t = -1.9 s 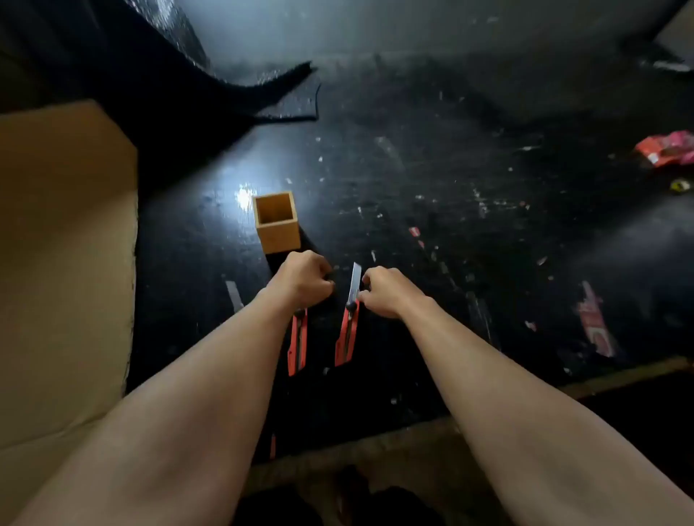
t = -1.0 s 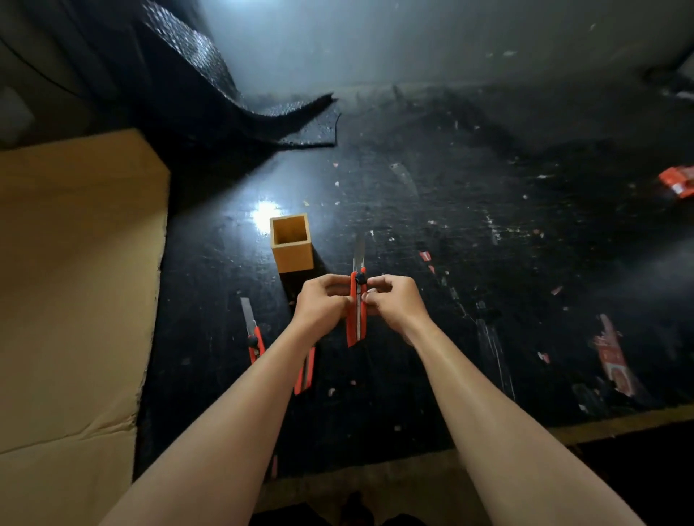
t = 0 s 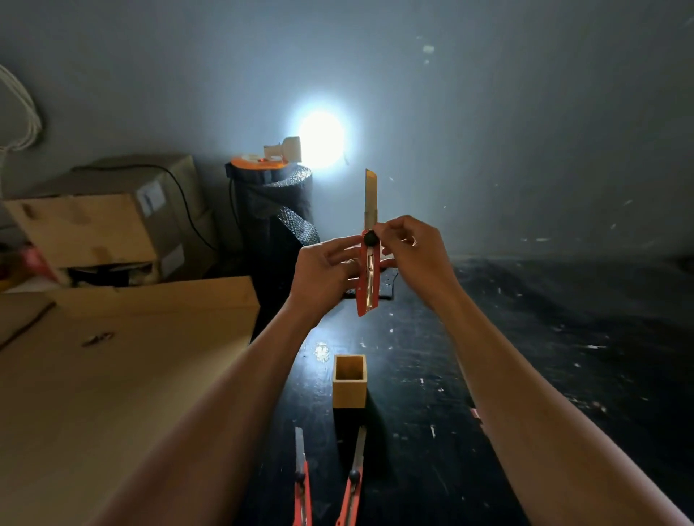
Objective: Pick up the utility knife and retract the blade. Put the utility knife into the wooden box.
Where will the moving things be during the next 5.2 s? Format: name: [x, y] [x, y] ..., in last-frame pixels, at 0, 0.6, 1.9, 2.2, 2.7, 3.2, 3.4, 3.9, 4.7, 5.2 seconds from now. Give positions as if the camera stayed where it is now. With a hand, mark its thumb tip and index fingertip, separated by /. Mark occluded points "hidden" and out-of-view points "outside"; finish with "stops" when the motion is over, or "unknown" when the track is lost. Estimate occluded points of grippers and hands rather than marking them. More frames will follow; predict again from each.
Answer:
red utility knife: [369, 260] [378, 251] [379, 222] [381, 221] [379, 222] [374, 231] [375, 249] [361, 300] [350, 358] [353, 358]
left hand: [359, 264]/[363, 244] [369, 256]/[374, 229] [370, 225]/[373, 198] [371, 227]/[374, 199] [369, 228]/[371, 199] [363, 236]/[369, 209] [365, 253]/[369, 228] [336, 328]/[328, 302] [351, 381]/[347, 363] [354, 379]/[346, 362]
right hand: [377, 220]/[377, 231] [385, 234]/[384, 230] [380, 248]/[385, 237] [381, 246]/[384, 235] [382, 247]/[376, 237] [384, 236]/[388, 222] [383, 228]/[382, 215] [362, 287]/[365, 285] [358, 350]/[355, 350] [361, 351]/[359, 350]

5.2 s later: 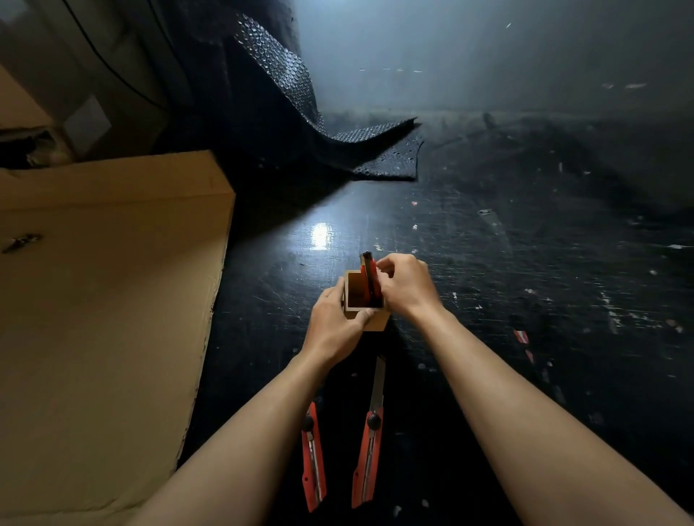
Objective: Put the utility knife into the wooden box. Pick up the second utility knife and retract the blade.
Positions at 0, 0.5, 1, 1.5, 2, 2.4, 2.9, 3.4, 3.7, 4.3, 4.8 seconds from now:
red utility knife: [370, 441] [370, 441] [373, 473] [388, 512] outside hidden hidden hidden hidden hidden hidden
left hand: [373, 311]/[359, 285] [346, 373]/[340, 347] [374, 456]/[372, 425] [371, 460]/[376, 423] [394, 377]/[406, 314] [416, 284]/[428, 191] [444, 247]/[453, 144] [436, 230]/[436, 112] [441, 206]/[443, 77] [459, 200]/[454, 60] [446, 209]/[448, 73]
right hand: [381, 271]/[379, 267] [397, 352]/[397, 330] [384, 446]/[379, 424] [390, 446]/[380, 429] [419, 361]/[425, 319] [526, 170]/[550, 121] [533, 219]/[491, 160] [492, 334]/[465, 288] [488, 332]/[518, 271] [506, 330]/[493, 247] [497, 322]/[521, 271]

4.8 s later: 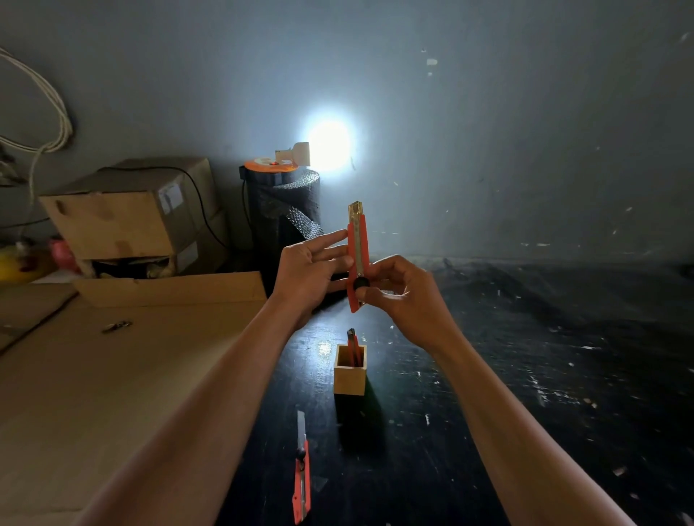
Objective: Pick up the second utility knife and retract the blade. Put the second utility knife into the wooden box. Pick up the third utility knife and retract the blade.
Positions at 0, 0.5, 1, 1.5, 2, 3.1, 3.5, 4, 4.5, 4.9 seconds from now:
red utility knife: [358, 256] [359, 260] [356, 286] [353, 321] [345, 345] stops
red utility knife: [301, 473] [301, 473] [301, 473] [301, 473] [301, 473] [301, 473] [301, 473] [303, 477] [321, 403] [346, 342]
left hand: [348, 260]/[349, 233] [351, 264]/[352, 240] [346, 290]/[351, 272] [343, 352]/[332, 330] [345, 368]/[335, 345] [318, 397]/[316, 386] [283, 475]/[283, 461] [294, 496]/[299, 481] [314, 419]/[319, 405] [335, 360]/[343, 345]
right hand: [359, 284]/[363, 272] [364, 260]/[366, 252] [357, 263]/[358, 258] [352, 305]/[356, 305] [348, 339]/[349, 339] [334, 380]/[334, 378] [312, 462]/[311, 459] [303, 488]/[304, 472] [325, 420]/[327, 401] [352, 346]/[354, 342]

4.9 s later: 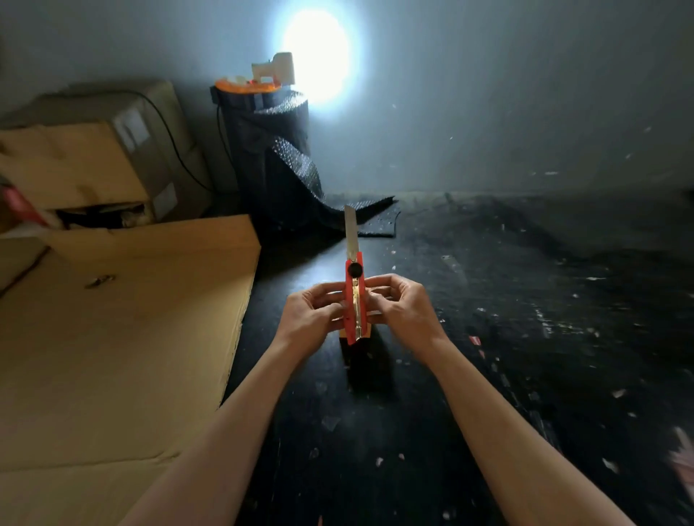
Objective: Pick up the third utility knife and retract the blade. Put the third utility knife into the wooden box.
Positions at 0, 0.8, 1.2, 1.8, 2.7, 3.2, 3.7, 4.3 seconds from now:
red utility knife: [356, 289] [378, 237] [379, 226] [382, 217] [384, 215] [373, 223] [367, 247] [359, 259]
left hand: [345, 309]/[352, 293] [366, 256]/[381, 232] [369, 240]/[374, 213] [371, 231]/[371, 196] [374, 231]/[374, 196] [366, 238]/[363, 205] [358, 260]/[357, 231] [343, 271]/[347, 259]
right hand: [364, 293]/[364, 288] [388, 248]/[384, 238] [389, 253]/[385, 244] [384, 252]/[382, 231] [386, 250]/[379, 239] [380, 244]/[372, 232] [369, 232]/[375, 214] [360, 239]/[362, 238]

